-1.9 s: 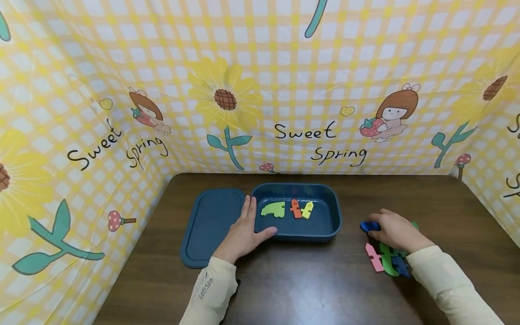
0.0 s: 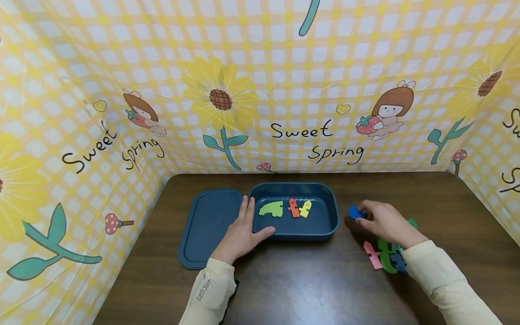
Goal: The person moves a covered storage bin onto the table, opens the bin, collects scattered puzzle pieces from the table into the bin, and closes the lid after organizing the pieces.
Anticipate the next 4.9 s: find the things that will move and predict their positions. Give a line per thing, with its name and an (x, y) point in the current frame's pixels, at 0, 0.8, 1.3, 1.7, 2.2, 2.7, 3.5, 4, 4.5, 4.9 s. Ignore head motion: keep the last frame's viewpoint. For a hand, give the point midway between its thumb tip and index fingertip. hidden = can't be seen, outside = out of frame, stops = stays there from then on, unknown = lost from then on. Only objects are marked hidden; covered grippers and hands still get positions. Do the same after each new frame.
blue rounded puzzle piece: (357, 213) (351, 205) (340, 202) (330, 202) (321, 203) (318, 203) (317, 202) (317, 203) (319, 210) (319, 210)
right hand: (346, 216) (341, 208) (331, 207) (321, 206) (312, 206) (310, 206) (309, 206) (310, 206) (317, 201) (336, 198)

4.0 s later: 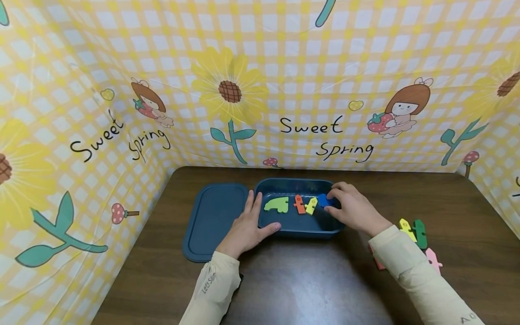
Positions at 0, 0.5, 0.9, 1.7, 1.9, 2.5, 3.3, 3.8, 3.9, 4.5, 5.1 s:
yellow puzzle piece: (408, 229) (408, 229) (407, 229) (407, 229) (400, 223) (383, 227) (378, 226) (376, 224) (375, 223) (369, 218) (365, 210)
right hand: (317, 203) (324, 198) (343, 196) (391, 225) (387, 226) (367, 215) (366, 225) (364, 223) (363, 222) (355, 216) (353, 207)

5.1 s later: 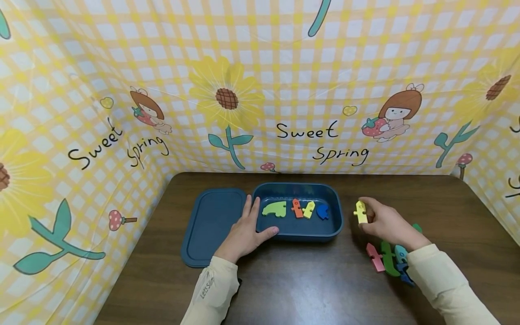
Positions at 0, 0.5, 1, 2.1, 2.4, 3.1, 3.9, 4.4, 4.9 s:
yellow puzzle piece: (361, 212) (353, 209) (342, 208) (323, 207) (318, 205) (310, 202) (298, 202) (294, 203) (293, 205)
right hand: (349, 210) (341, 207) (329, 208) (311, 207) (306, 205) (298, 201) (287, 202) (282, 203) (281, 205)

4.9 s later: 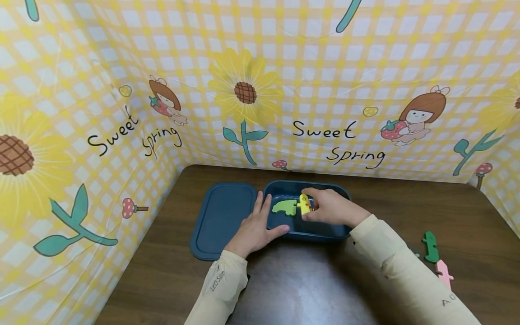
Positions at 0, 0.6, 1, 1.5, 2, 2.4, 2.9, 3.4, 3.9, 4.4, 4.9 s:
pink puzzle piece: (387, 265) (387, 265) (387, 265) (387, 265) (387, 265) (387, 265) (387, 265) (388, 262) (386, 258) (387, 255) (380, 238)
right hand: (293, 204) (292, 204) (292, 195) (296, 194) (318, 196) (342, 205) (361, 246) (368, 262) (366, 258) (369, 251) (362, 235)

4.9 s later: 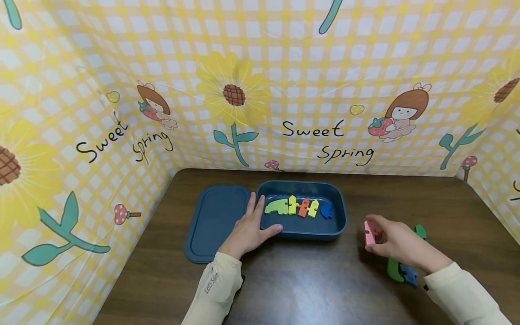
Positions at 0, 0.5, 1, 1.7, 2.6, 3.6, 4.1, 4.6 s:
pink puzzle piece: (370, 234) (356, 226) (345, 222) (338, 219) (329, 216) (326, 215) (324, 213) (322, 210)
right hand: (354, 232) (341, 224) (330, 221) (325, 218) (317, 215) (313, 214) (311, 212) (308, 209)

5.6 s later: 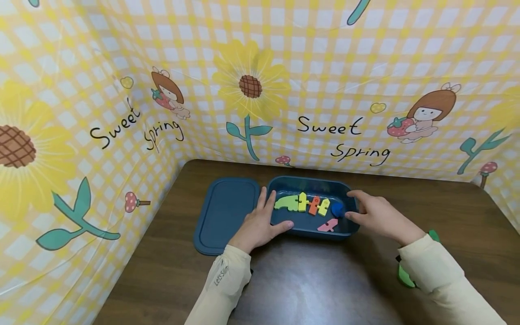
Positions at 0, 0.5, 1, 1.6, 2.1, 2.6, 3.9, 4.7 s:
dark green puzzle piece: (434, 236) (434, 236) (434, 236) (438, 245) (431, 236) (432, 237) (428, 229) (413, 220)
right hand: (336, 203) (376, 213) (417, 229) (416, 240) (410, 231) (411, 233) (403, 224) (390, 217)

